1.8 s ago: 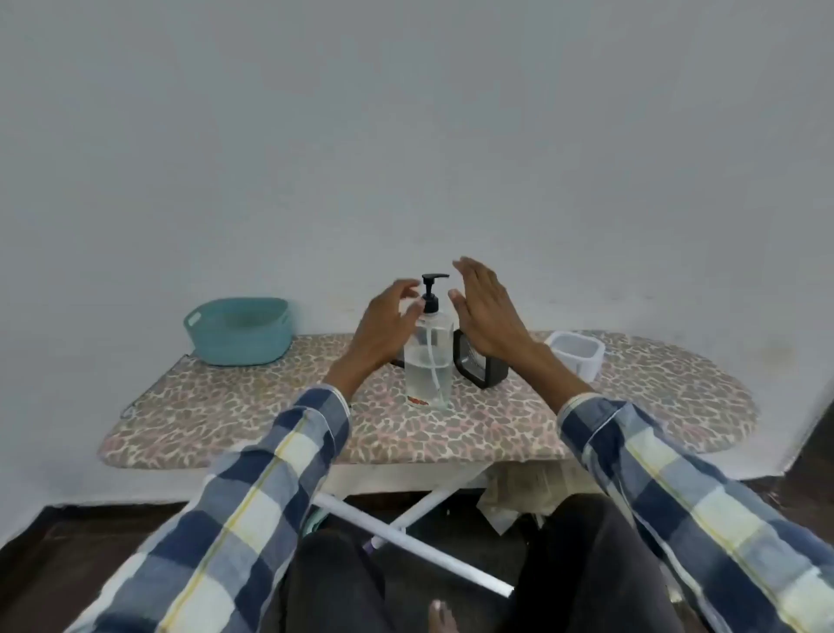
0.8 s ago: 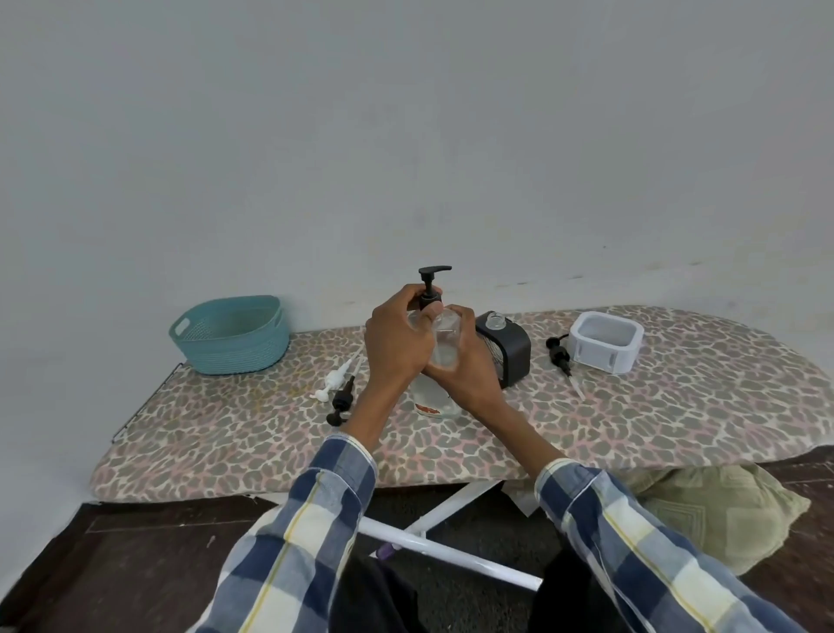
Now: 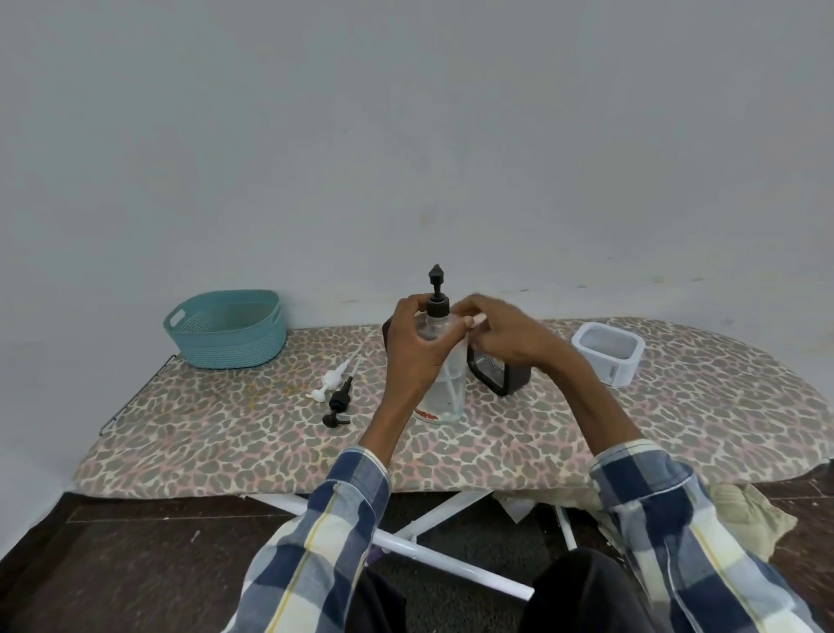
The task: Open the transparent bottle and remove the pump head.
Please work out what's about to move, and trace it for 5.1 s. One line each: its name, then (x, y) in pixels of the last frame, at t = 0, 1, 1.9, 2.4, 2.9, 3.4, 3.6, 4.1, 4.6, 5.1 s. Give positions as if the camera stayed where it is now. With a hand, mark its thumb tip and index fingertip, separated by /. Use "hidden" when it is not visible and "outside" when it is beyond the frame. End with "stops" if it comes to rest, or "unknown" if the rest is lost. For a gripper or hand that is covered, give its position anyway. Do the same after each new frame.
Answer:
transparent plastic bottle: (443, 368) (445, 364) (429, 357) (425, 360) (428, 364) (427, 363) (424, 363) (420, 364) (396, 369) (394, 365)
black pump head with long tube: (438, 304) (441, 300) (448, 301) (447, 306) (487, 244) (495, 245) (497, 239) (579, 223) (468, 291) (454, 324)
left hand: (468, 318)/(443, 300) (475, 353)/(428, 309) (459, 359)/(429, 308) (468, 338)/(446, 323) (471, 339)/(446, 321) (464, 337)/(442, 321) (459, 335)/(437, 321) (461, 345)/(432, 319) (430, 353)/(398, 318) (428, 347)/(397, 317)
right hand: (475, 340)/(456, 314) (434, 311)/(435, 288) (434, 314)/(454, 296) (438, 315)/(449, 297) (479, 244)/(485, 240) (483, 243)/(493, 242) (491, 236)/(497, 236) (590, 214)/(564, 233) (457, 276)/(469, 292) (444, 306)/(465, 312)

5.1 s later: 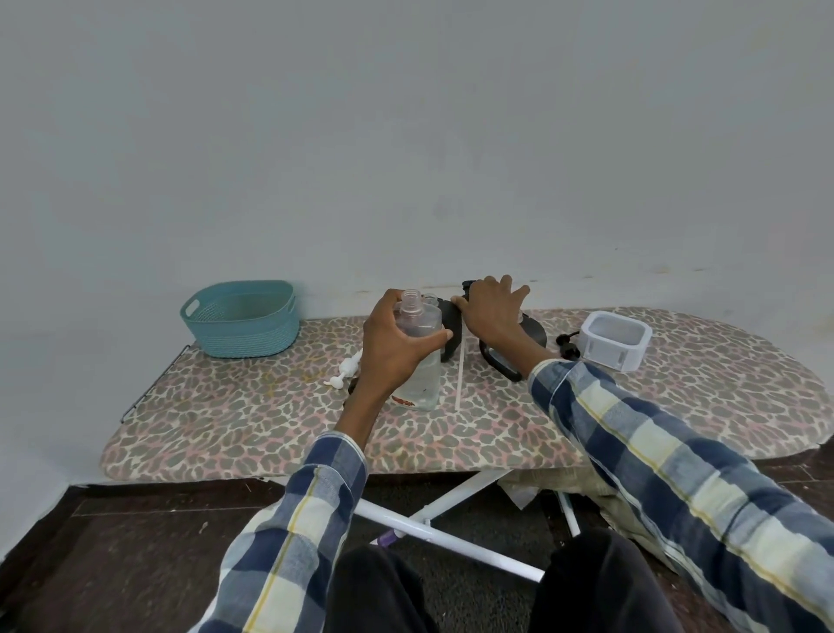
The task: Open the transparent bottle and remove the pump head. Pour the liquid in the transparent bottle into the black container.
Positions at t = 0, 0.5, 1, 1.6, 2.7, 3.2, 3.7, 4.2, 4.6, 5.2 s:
transparent plastic bottle: (417, 350) (418, 350) (475, 338) (578, 345) (567, 337) (568, 339) (518, 339) (504, 332) (512, 331) (520, 337)
black pump head with long tube: (467, 313) (474, 346) (474, 346) (474, 346) (474, 346) (474, 346) (474, 346) (474, 346) hidden hidden
black square container with clear window: (513, 348) (513, 348) (513, 348) (510, 342) (455, 364) (447, 363) (442, 363) (445, 363) (448, 361) (454, 361)
left hand: (450, 332)/(419, 304) (452, 328)/(416, 302) (512, 314)/(479, 279) (501, 325)/(488, 312) (465, 358)/(429, 328) (480, 381)/(441, 341) (441, 360)/(425, 344) (435, 350)/(420, 326) (436, 354)/(418, 325) (445, 358)/(427, 335)
right hand: (459, 294)/(478, 301) (476, 297)/(464, 302) (458, 358)/(475, 321) (555, 349)/(597, 326) (534, 362)/(590, 327) (534, 363)/(587, 329) (512, 374)/(535, 326) (513, 364)/(517, 314) (527, 364)/(525, 313) (541, 367)/(535, 317)

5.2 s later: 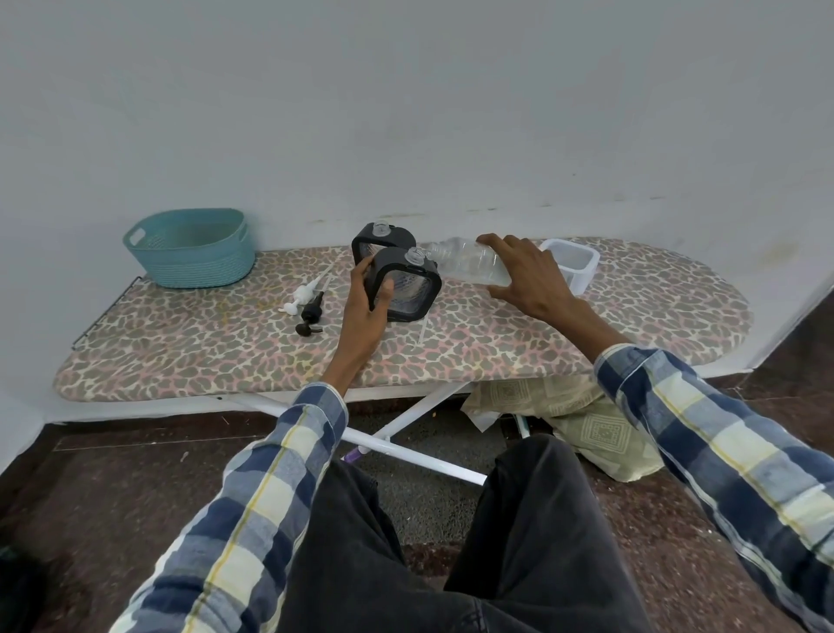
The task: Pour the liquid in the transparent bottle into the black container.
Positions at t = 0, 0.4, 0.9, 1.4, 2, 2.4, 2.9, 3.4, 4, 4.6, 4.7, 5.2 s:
transparent plastic bottle: (469, 261) (472, 257) (472, 258) (473, 256) (476, 253) (476, 252) (477, 249) stops
right hand: (488, 290)/(483, 241) (491, 286)/(485, 235) (493, 283)/(485, 233) (492, 279)/(483, 228) (494, 275)/(482, 224) (495, 274)/(482, 222) (499, 269)/(480, 218) (500, 266)/(480, 215) stops

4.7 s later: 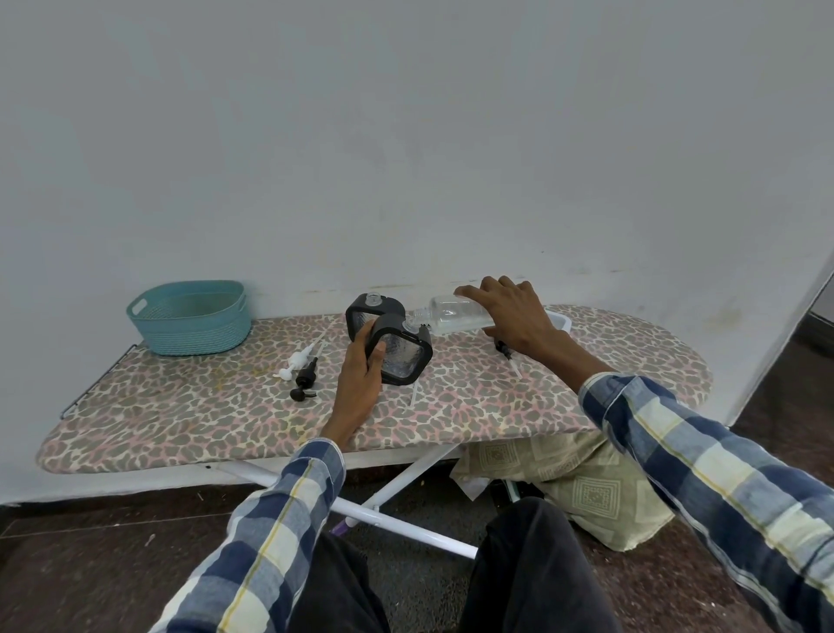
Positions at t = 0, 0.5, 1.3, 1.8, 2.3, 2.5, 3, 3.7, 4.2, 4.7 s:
left hand: (382, 343)/(373, 320) (383, 343)/(374, 321) (382, 342)/(374, 320) (383, 342)/(374, 320) (382, 343)/(373, 321) (383, 343)/(373, 321) (382, 343)/(373, 321) (376, 342)/(368, 326) (363, 352)/(360, 342) (374, 351)/(364, 345)
right hand: (485, 327)/(462, 285) (485, 327)/(462, 285) (486, 326)/(461, 284) (487, 327)/(462, 285) (486, 326)/(462, 284) (487, 325)/(462, 285) (488, 323)/(462, 283) (462, 345)/(461, 301) (442, 337)/(471, 308) (458, 324)/(473, 324)

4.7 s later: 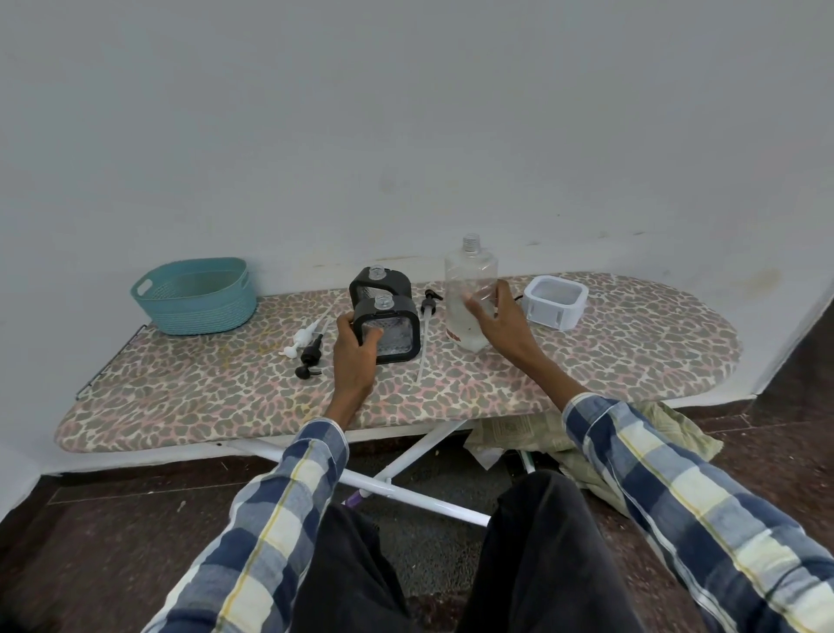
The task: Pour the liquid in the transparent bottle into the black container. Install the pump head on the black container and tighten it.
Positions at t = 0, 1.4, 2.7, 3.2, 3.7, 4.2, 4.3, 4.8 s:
black pump head with short tube: hidden (517, 296) (385, 245) (379, 290) stops
right hand: (464, 296)/(481, 296) (509, 293)/(523, 294) (384, 246)/(391, 235) (373, 299)/(383, 286) (369, 303)/(385, 287) (381, 306)/(385, 288) (377, 307)/(388, 291) (377, 304)/(391, 295)

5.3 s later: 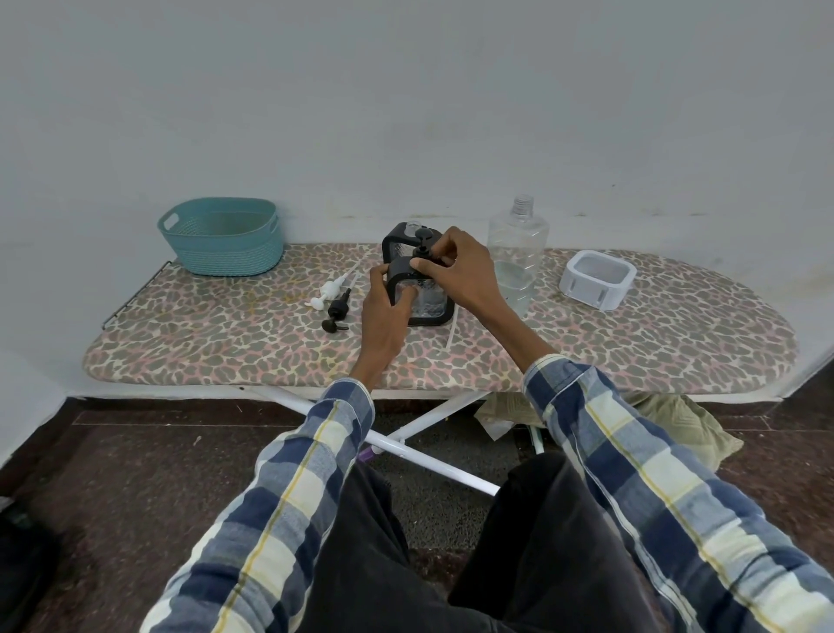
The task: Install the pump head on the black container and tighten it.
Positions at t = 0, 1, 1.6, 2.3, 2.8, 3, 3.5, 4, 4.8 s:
left hand: (409, 285)/(396, 271) (417, 285)/(395, 270) (423, 286)/(395, 280) (423, 284)/(396, 275) (424, 285)/(396, 278) (421, 288)/(394, 281) (429, 289)/(392, 294) (433, 284)/(401, 285) (433, 283)/(403, 287)
right hand: (412, 261)/(434, 256) (408, 258)/(425, 252) (398, 258)/(429, 256) (404, 261)/(422, 254) (408, 258)/(418, 258) (407, 258)/(424, 253) (409, 260)/(425, 265) (422, 250)/(413, 227) (419, 246)/(437, 254)

